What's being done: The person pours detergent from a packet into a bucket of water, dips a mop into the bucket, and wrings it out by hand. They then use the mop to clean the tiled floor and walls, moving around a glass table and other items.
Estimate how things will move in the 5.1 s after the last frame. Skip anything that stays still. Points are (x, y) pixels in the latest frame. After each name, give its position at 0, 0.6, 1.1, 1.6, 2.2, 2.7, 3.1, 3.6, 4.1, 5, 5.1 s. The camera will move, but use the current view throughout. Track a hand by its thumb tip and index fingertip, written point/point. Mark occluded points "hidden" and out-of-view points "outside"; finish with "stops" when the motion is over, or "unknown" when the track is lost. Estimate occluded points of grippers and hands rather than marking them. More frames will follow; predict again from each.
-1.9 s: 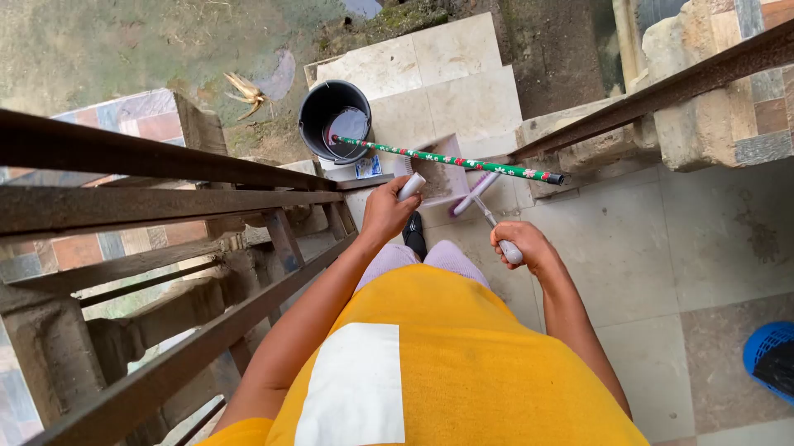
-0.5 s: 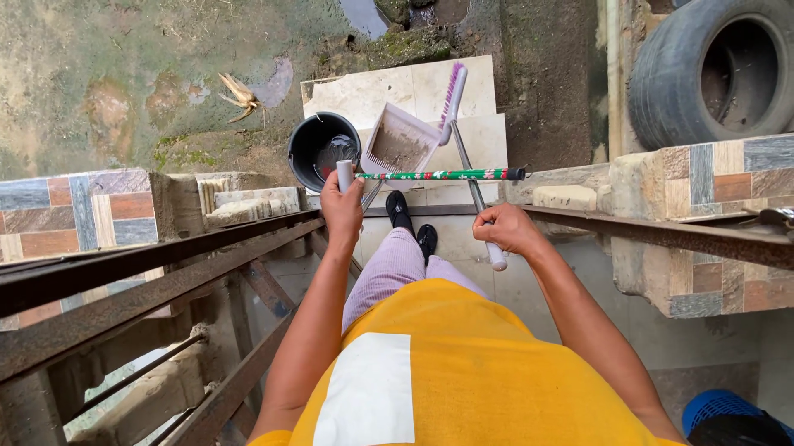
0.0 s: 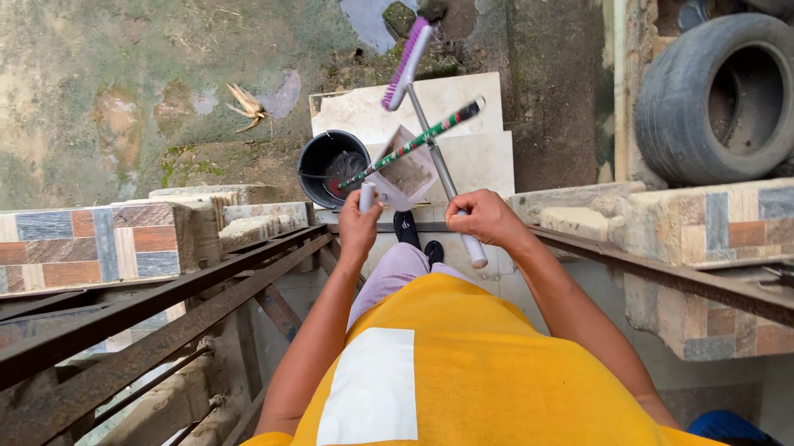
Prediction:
lilac long-handled dustpan: (404, 171) (385, 167) (383, 121) (418, 38) outside outside outside outside outside outside outside
broom with purple bristles: (431, 142) (352, 100) (351, 68) (434, 30) outside outside outside outside outside outside outside
mop with green floral handle: (407, 147) (334, 23) (334, 23) (334, 23) (334, 23) (334, 23) (334, 23) (334, 23) (334, 23) hidden hidden
left hand: (381, 205)/(376, 196) (368, 177)/(360, 168) (370, 141)/(364, 133) (420, 60)/(409, 53) outside outside outside outside outside outside outside
right hand: (452, 224)/(453, 227) (408, 144)/(406, 148) (404, 112)/(404, 115) (460, 48)/(461, 55) outside outside outside outside outside outside outside

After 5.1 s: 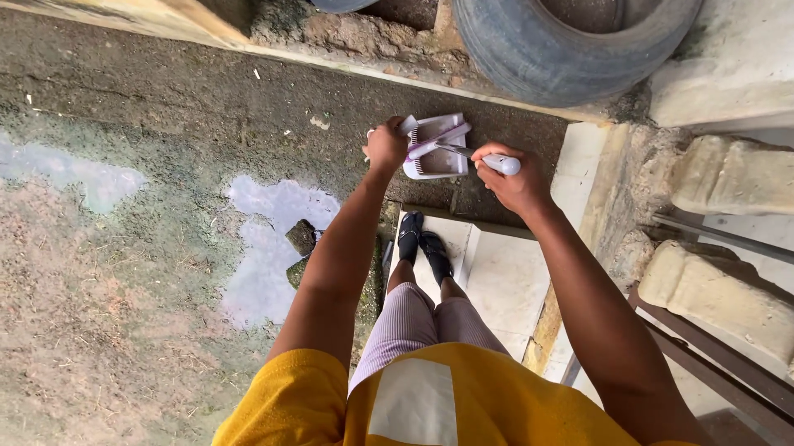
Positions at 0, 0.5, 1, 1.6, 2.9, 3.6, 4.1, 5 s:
lilac long-handled dustpan: (433, 146) (399, 128) (401, 125) (400, 128) (389, 128) (388, 128) (385, 128) (361, 127)
broom with purple bristles: (457, 150) (454, 146) (442, 149) (445, 162) (424, 170) (404, 180) (367, 179) (366, 150)
left hand: (404, 138)/(405, 120) (390, 134)/(384, 127) (397, 125)/(397, 116) (403, 139)/(395, 130) (430, 174)/(398, 148) (400, 165)/(383, 149) (380, 173)/(370, 164) (363, 137)/(372, 138)
right hand: (476, 164)/(475, 161) (466, 156)/(469, 150) (452, 155)/(452, 143) (460, 181)/(458, 169) (430, 182)/(425, 171) (410, 204)/(400, 189) (369, 222)/(362, 176) (363, 151)/(358, 142)

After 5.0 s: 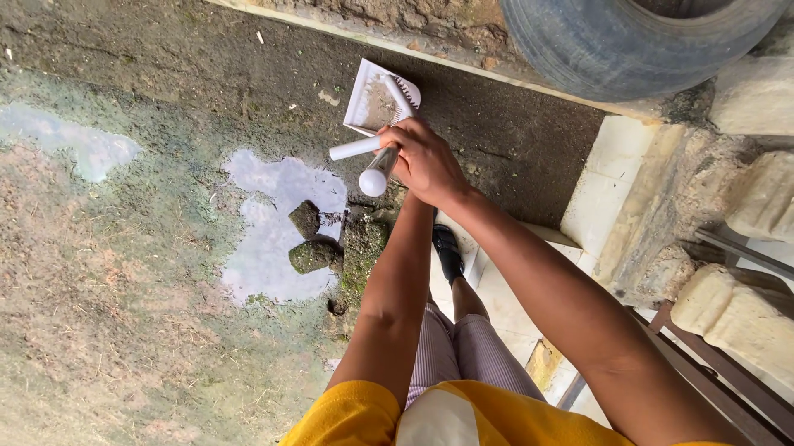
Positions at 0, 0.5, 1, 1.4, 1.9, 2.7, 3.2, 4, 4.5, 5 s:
lilac long-handled dustpan: (377, 103) (383, 98) (405, 93) (390, 95) stops
broom with purple bristles: (392, 146) (408, 118) (396, 111) (443, 126) stops
left hand: (387, 126)/(397, 128) (422, 116)/(396, 117) (424, 131)/(393, 109) (469, 168)/(470, 163) (617, 268)/(618, 260) outside outside outside outside outside
right hand: (392, 152)/(386, 141) (431, 129)/(419, 97) (455, 176)/(456, 144) (511, 208)/(520, 182) (614, 297)/(632, 273) outside outside outside outside outside

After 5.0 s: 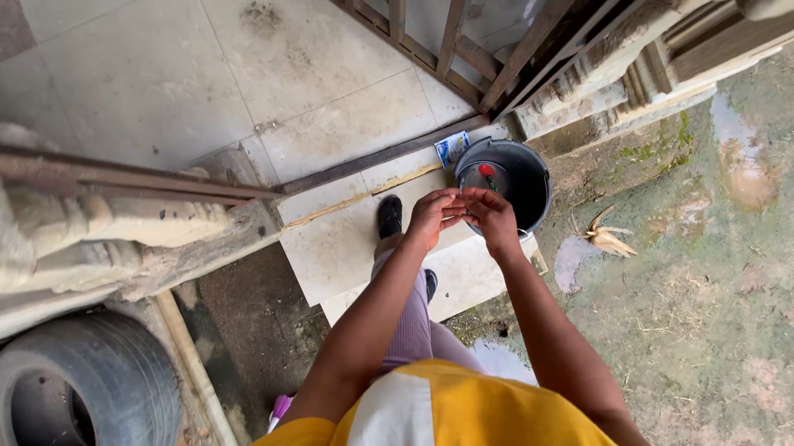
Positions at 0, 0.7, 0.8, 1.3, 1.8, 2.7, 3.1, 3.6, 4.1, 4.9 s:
blue and white detergent packet: (452, 149) (452, 149) (452, 149) (442, 152) (438, 156) (442, 150) (465, 159) (471, 169) stops
left hand: (449, 194)/(457, 191) (427, 180)/(428, 178) (428, 177)/(430, 176) (429, 157)/(432, 157) (429, 157)/(432, 156) (428, 146)/(433, 151) (453, 156)/(454, 157) (460, 165)/(461, 171) (468, 168)/(467, 176) (465, 165)/(463, 170)
right hand: (470, 200)/(463, 192) (432, 158)/(432, 153) (435, 148)/(433, 144) (448, 141)/(458, 139) (447, 143)/(445, 140) (455, 139)/(454, 134) (489, 157)/(492, 145) (477, 180)/(482, 174) (477, 172)/(481, 169) (484, 176)/(483, 177)

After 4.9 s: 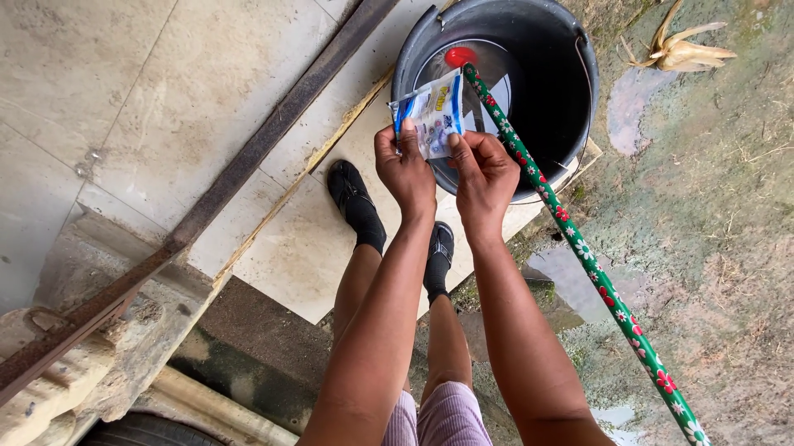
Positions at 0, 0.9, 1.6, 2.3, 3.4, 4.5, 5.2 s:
blue and white detergent packet: (431, 114) (476, 109) (501, 104) (499, 100) (493, 104) (501, 115) (490, 115)
left hand: (408, 121)/(409, 128) (447, 115)/(420, 104) (475, 131)/(478, 112) (477, 134)/(475, 111) (473, 141)/(471, 113) (473, 137)/(473, 135) (464, 140)/(464, 132)
right hand: (454, 140)/(452, 140) (469, 140)/(468, 137) (487, 132)/(484, 127) (488, 128)/(486, 121) (478, 128)/(476, 127) (482, 135)/(480, 142) (476, 140)/(480, 147)

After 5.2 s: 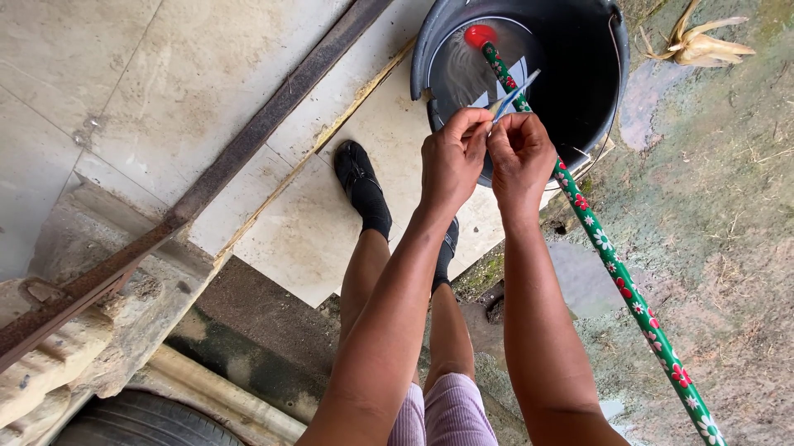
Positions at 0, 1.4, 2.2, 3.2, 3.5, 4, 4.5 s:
blue and white detergent packet: (512, 97) (505, 102) (509, 112) (493, 93) (496, 87) (489, 91) (479, 93)
left hand: (484, 122)/(484, 113) (480, 120)/(478, 112) (488, 127)/(485, 124) (450, 96)/(464, 91) (455, 99)/(452, 81) (461, 103)/(446, 84) (447, 92)/(454, 90)
right hand: (496, 122)/(499, 130) (494, 119)/(496, 132) (494, 130)/(500, 139) (518, 122)/(522, 119) (533, 117)/(534, 115) (525, 112)/(521, 109) (510, 106)/(502, 98)

